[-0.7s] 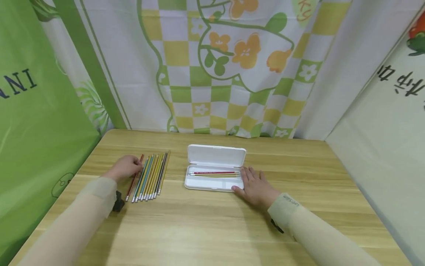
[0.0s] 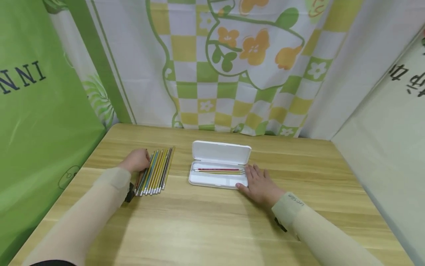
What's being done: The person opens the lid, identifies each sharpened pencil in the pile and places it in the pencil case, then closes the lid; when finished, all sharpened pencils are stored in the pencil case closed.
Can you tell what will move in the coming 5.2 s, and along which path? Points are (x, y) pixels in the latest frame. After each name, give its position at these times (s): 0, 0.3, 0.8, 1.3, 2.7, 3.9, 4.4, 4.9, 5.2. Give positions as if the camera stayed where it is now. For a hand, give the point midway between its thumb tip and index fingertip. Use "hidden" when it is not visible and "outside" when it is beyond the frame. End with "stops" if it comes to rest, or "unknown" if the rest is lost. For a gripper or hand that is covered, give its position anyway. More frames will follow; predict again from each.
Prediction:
blue sharpened pencil: (147, 173) (147, 173) (147, 174) (144, 161) (194, 158) (218, 165) stops
left hand: (151, 163) (151, 164) (153, 165) (158, 157) (206, 156) (229, 165) (230, 167) (228, 166) (216, 166)

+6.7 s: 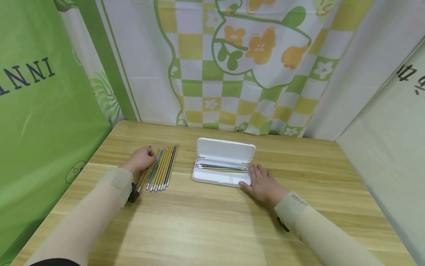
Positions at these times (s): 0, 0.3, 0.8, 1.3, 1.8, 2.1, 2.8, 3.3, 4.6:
blue sharpened pencil: (155, 169) (155, 169) (155, 169) (155, 169) (155, 169) (154, 170) (155, 161) (171, 148) (211, 161)
yellow unsharpened pencil: (146, 170) (145, 169) (143, 172) hidden hidden hidden hidden hidden (138, 168)
left hand: (159, 159) (156, 158) (159, 159) (160, 160) (162, 163) (160, 164) (164, 153) (179, 143) (217, 161)

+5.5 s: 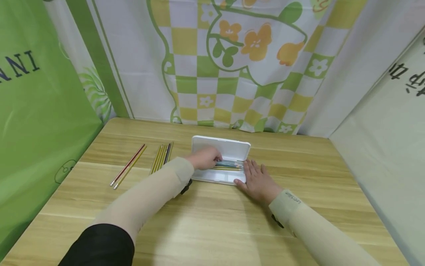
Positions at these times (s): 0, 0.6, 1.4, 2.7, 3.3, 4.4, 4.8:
yellow unsharpened pencil: (156, 160) (156, 160) (156, 160) (148, 168) (150, 166) hidden hidden
left hand: (222, 161) (226, 161) (203, 158) (161, 150) (159, 151) (157, 159) (158, 159)

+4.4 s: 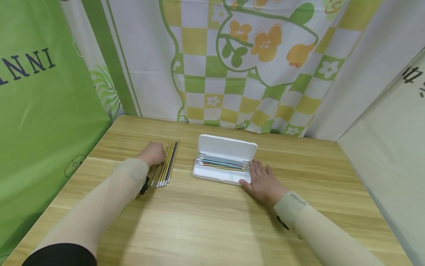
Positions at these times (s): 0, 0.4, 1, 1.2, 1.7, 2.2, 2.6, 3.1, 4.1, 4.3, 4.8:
yellow sharpened pencil: (159, 166) (158, 165) (167, 151) (170, 149) (188, 148) (208, 156) (215, 160) (222, 163) stops
left hand: (164, 157) (165, 157) (176, 145) (182, 143) (197, 146) (212, 156) (220, 159) (225, 164) (229, 162) (223, 160) (200, 153)

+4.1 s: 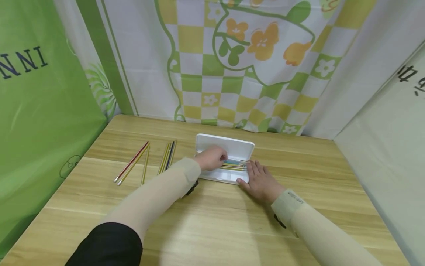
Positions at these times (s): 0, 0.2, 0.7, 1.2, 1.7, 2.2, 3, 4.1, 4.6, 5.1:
yellow sharpened pencil: hidden hidden hidden (164, 164) (164, 164) (165, 165) (163, 161) (191, 151) (206, 156) (217, 159)
pair of yellow pencils: hidden hidden (165, 157) (165, 157) (159, 167) (157, 168) hidden hidden (160, 160) (160, 160)
left hand: (226, 161) (220, 159) (197, 152) (168, 147) (173, 154) (171, 158) (175, 153) (205, 147) (217, 154) (226, 157)

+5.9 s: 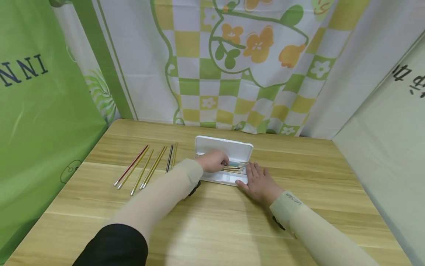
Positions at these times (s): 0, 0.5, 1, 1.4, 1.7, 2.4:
left hand: (229, 166) (230, 165) (203, 154) (193, 147) (193, 138) (197, 141)
right hand: (245, 172) (245, 172) (245, 171) (244, 171) (249, 165) (251, 151)

